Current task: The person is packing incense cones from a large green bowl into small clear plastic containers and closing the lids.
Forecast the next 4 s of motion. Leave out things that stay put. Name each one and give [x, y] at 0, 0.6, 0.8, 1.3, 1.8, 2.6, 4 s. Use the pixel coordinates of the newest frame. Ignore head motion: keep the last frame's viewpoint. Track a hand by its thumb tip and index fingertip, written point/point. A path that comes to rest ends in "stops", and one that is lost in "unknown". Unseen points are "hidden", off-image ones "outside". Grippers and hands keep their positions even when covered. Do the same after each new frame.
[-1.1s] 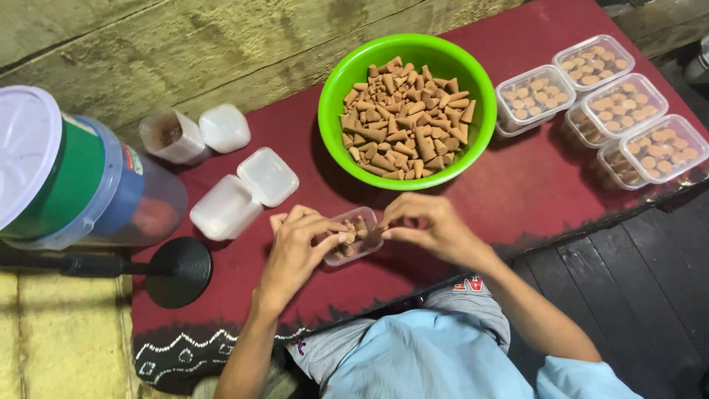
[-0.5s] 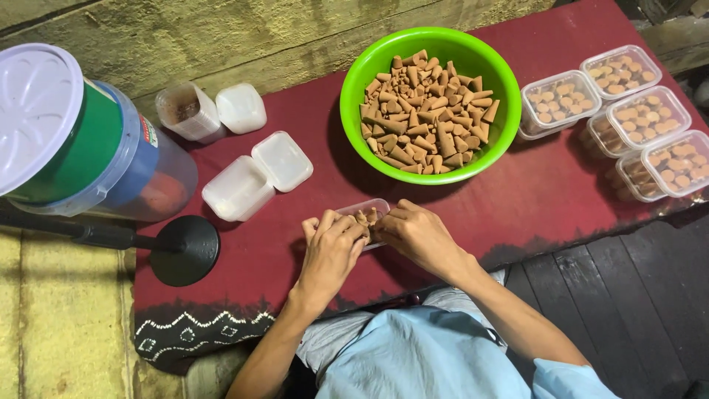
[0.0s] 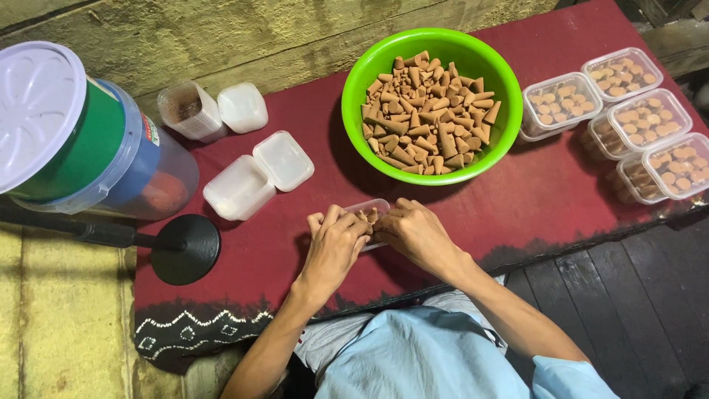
left hand: [369, 237]/[369, 235] [355, 247]/[358, 232] [342, 250]/[345, 236] [349, 245]/[350, 233] [350, 246]/[347, 238] [356, 243]/[352, 243] [344, 239]/[340, 229]
right hand: [380, 238]/[386, 234] [379, 235]/[388, 234] [381, 231]/[386, 232] [378, 235]/[387, 231] [380, 234]/[386, 231] [366, 241]/[374, 237] [370, 233]/[373, 228]

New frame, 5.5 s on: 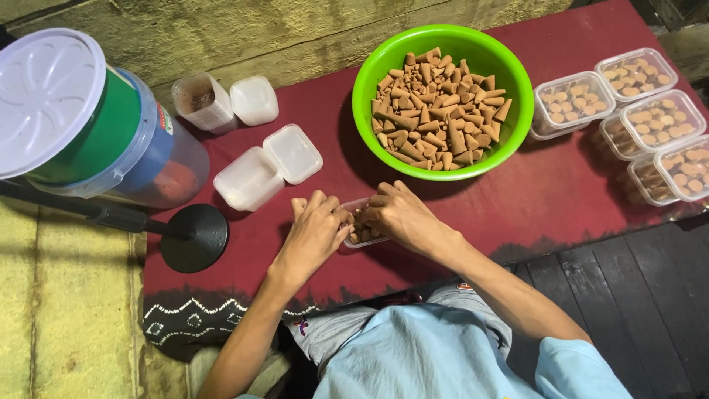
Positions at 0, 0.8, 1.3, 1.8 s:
left hand: [349, 232]/[346, 227] [345, 223]/[342, 220] [353, 187]/[356, 175] [424, 130]/[420, 104]
right hand: [366, 224]/[372, 223] [384, 205]/[386, 207] [436, 159]/[436, 150] [446, 109]/[461, 109]

